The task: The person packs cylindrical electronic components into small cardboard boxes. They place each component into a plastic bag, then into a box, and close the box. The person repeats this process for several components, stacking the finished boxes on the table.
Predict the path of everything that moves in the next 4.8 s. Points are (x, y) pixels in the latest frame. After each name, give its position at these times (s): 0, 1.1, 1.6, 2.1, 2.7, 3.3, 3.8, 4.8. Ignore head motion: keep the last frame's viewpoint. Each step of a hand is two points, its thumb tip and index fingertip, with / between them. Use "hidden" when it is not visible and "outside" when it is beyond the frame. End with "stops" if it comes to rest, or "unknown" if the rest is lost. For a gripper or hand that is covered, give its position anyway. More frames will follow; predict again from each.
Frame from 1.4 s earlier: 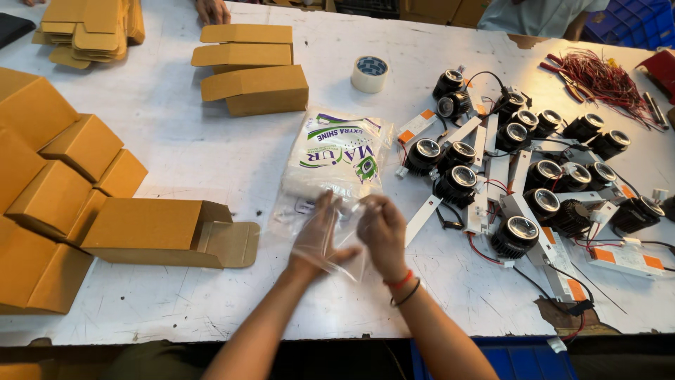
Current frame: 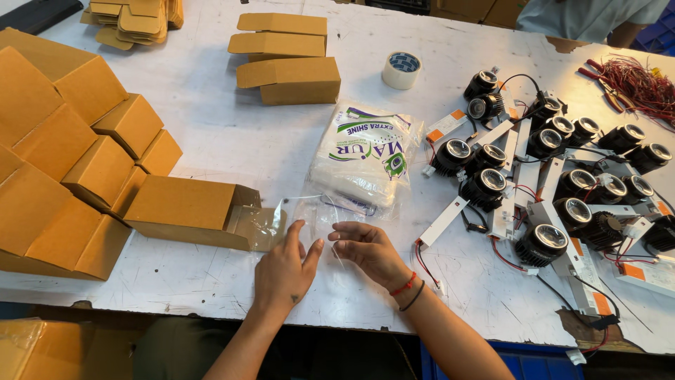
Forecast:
clear plastic bag: (306, 234) (313, 261) (307, 263) (307, 262) (309, 265) (319, 256) (277, 277) (291, 275)
left hand: (321, 244)/(305, 223) (326, 236)/(326, 247) (324, 231)/(326, 248) (325, 234)/(326, 245) (325, 234)/(326, 246) (315, 240)/(308, 246) (333, 249)/(334, 239) (322, 263)/(333, 247)
right hand: (343, 244)/(335, 231) (336, 237)/(337, 241) (333, 243)/(335, 245) (336, 243)/(339, 244) (336, 241)/(335, 243) (354, 236)/(365, 236) (364, 285)/(351, 266) (401, 272)/(384, 277)

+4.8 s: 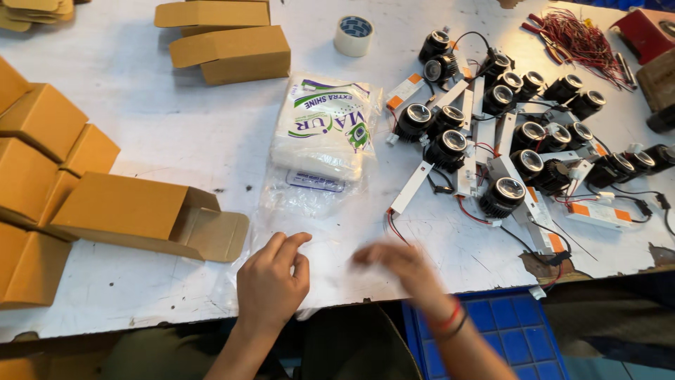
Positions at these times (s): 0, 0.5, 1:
black cylindrical LED light with wired driver: (412, 121) (398, 129) (497, 80)
left hand: (296, 254)/(305, 236) (311, 265)/(317, 251) (307, 263)/(315, 249)
right hand: (377, 252)/(361, 259) (379, 149)/(395, 115) (489, 83)/(522, 55)

